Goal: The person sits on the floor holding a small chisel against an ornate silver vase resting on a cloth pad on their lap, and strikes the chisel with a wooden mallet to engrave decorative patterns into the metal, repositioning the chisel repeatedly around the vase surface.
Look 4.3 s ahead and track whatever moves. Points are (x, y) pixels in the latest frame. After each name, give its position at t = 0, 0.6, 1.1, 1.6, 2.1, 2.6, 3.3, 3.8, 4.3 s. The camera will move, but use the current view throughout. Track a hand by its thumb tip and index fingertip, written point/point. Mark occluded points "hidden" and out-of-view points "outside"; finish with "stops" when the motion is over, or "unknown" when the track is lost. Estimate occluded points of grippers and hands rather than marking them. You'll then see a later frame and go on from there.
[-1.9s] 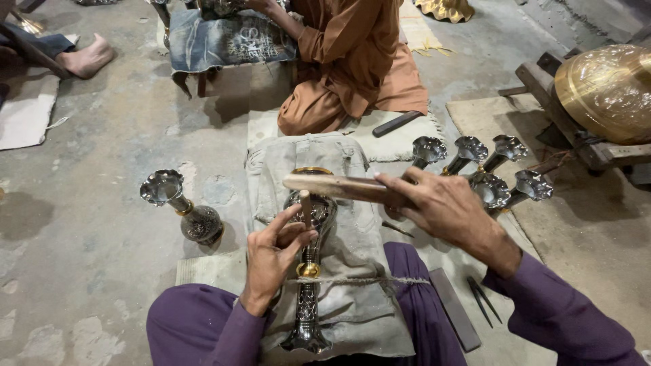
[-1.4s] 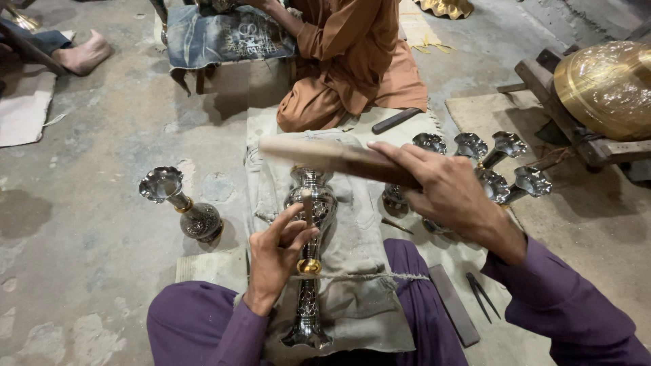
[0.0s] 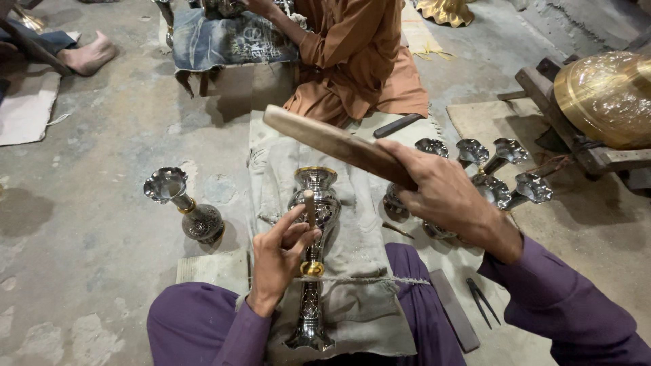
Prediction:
long wooden mallet stick: (366, 156) (369, 167) (363, 150) (363, 160) (366, 175) (362, 179) (356, 174) (356, 181) (352, 162)
small chisel: (310, 208) (310, 210) (310, 211) (308, 209) (303, 210) (301, 213) (297, 212) (294, 215) (293, 216)
left hand: (315, 233)/(304, 204) (313, 235)/(302, 206) (315, 236)/(304, 208) (311, 235)/(302, 205) (304, 236)/(297, 207) (301, 237)/(294, 209) (300, 240)/(292, 210) stops
right hand: (405, 183)/(374, 146) (405, 186)/(369, 157) (404, 184)/(373, 145) (397, 176)/(369, 144) (393, 182)/(359, 150) (390, 186)/(359, 154) (388, 184)/(354, 151) (383, 191)/(352, 163) (379, 187)/(347, 161)

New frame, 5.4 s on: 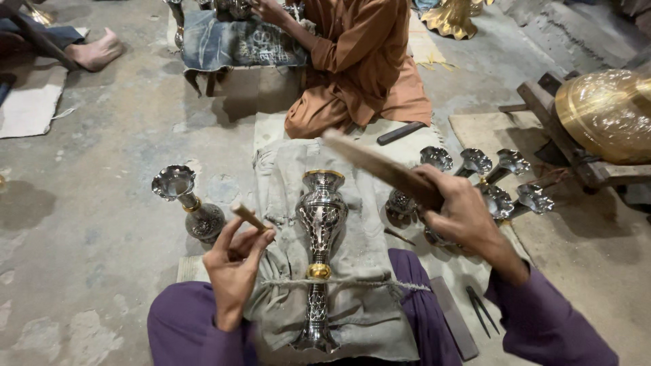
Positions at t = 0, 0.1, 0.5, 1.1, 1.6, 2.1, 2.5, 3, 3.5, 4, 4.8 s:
long wooden mallet stick: (397, 177) (402, 172) (408, 200) (396, 215) (429, 190) (449, 187) (401, 208) (422, 201) (411, 211) (430, 216) (404, 217)
small chisel: (251, 219) (268, 217) (357, 211) (356, 215) stops
left hand: (267, 235)/(253, 211) (278, 237)/(271, 210) (342, 234)/(352, 204) stops
right hand: (426, 209)/(409, 176) (418, 219)/(410, 180) (409, 250)/(419, 210) (420, 235)/(417, 213) (422, 226)/(418, 205) (414, 223)/(420, 210) (425, 226)/(421, 209) (426, 220)/(424, 202) (429, 223)/(425, 209) (431, 230)/(425, 209) (419, 225)/(416, 214)

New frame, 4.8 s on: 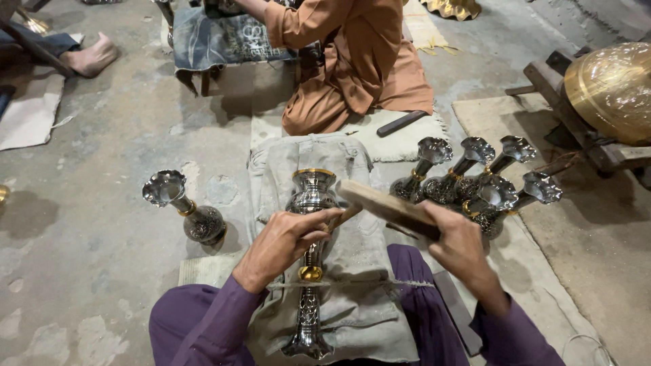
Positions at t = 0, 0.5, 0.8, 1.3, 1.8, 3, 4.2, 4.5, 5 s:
long wooden mallet stick: (401, 211) (417, 212) (399, 212) (403, 200) (426, 242) (371, 143) (346, 130) (353, 132) (408, 167)
small chisel: (345, 217) (342, 218) (340, 217) (338, 211) (262, 179) (285, 183) (287, 182) (288, 182) (308, 172)
left hand: (330, 234)/(342, 207) (327, 236)/(339, 208) (325, 239)/(336, 209) (322, 237)/(331, 205) (273, 201)/(260, 170) (293, 204)/(283, 174) (295, 202)/(288, 175) (296, 203)/(289, 176) (315, 194)/(306, 168)
right hand: (418, 220)/(414, 208) (415, 229)/(412, 210) (427, 238)/(419, 214) (423, 218)/(413, 200) (359, 298)/(374, 286) (403, 160)/(376, 125) (383, 139)/(344, 102) (387, 140)/(352, 119) (426, 183)/(395, 148)

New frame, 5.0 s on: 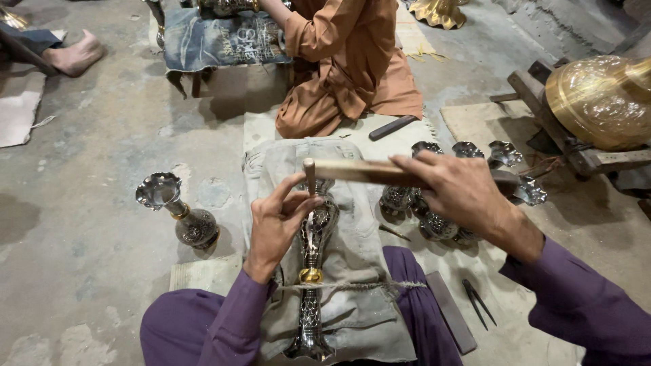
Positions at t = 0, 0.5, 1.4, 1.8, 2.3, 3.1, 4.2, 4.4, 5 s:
long wooden mallet stick: (407, 175) (389, 121) (404, 135) (397, 127) (404, 151) (403, 137) (404, 122) (403, 118) (405, 139)
right hand: (424, 190)/(395, 156) (422, 150)/(404, 108) (410, 140)/(393, 117) (417, 153)/(393, 124) (419, 162)/(397, 124) (431, 170)/(411, 122) (427, 160)/(403, 126) (423, 155)/(406, 118) (426, 167)/(402, 128)

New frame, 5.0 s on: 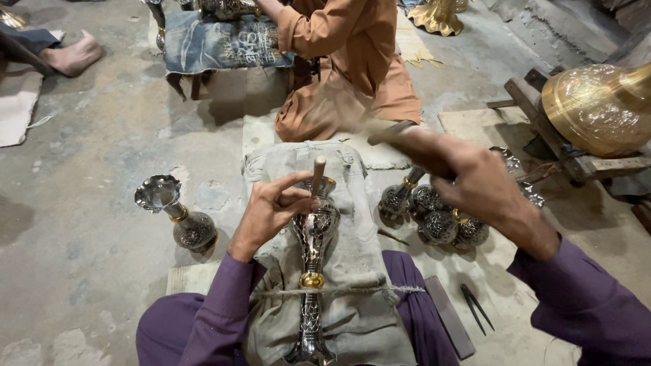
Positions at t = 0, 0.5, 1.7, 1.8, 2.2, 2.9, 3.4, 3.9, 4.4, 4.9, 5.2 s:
long wooden mallet stick: (411, 144) (409, 167) (415, 160) (414, 139) (414, 163) (417, 171) (416, 194) (448, 262) (404, 221) (405, 202) (405, 196)
small chisel: (317, 178) (319, 182) (316, 181) (314, 180) (313, 183) (313, 184) (287, 186) (310, 205) (323, 208) stops
left hand: (312, 203)/(315, 174) (310, 207)/(316, 176) (310, 209)/(314, 178) (309, 208)/(311, 179) (308, 208)/(310, 178) (305, 207)/(309, 177) (296, 206)/(292, 176) (313, 225)/(308, 196) (320, 227)/(319, 199) stops
right hand: (432, 172)/(408, 134) (435, 179)/(414, 139) (444, 172)/(425, 138) (443, 175)/(417, 140) (447, 178)/(418, 139) (440, 184)/(423, 152) (439, 224)/(428, 194) (384, 309)/(389, 298) (422, 250)/(419, 210) (442, 219)/(429, 182) (439, 214)/(421, 176)

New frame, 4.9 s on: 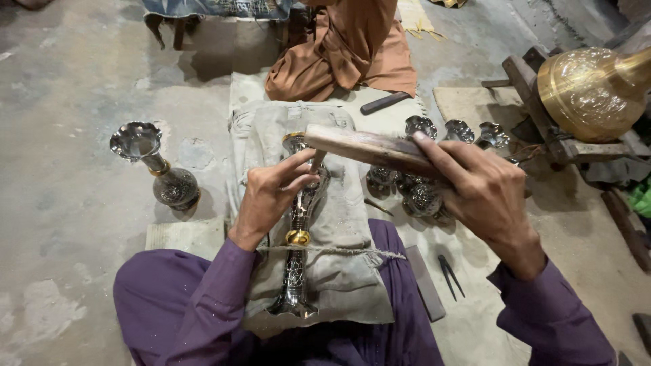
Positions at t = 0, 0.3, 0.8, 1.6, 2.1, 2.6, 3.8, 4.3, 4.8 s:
long wooden mallet stick: (402, 156) (403, 147) (406, 149) (408, 147) (410, 147) (410, 143) (411, 149) (415, 146) (419, 145)
right hand: (437, 176)/(429, 134) (435, 168)/(423, 125) (438, 166)/(426, 127) (442, 161)/(428, 125) (449, 163)/(428, 123) (450, 154)/(427, 118) (441, 157)/(430, 121) (453, 159)/(431, 123) (451, 155)/(435, 121)

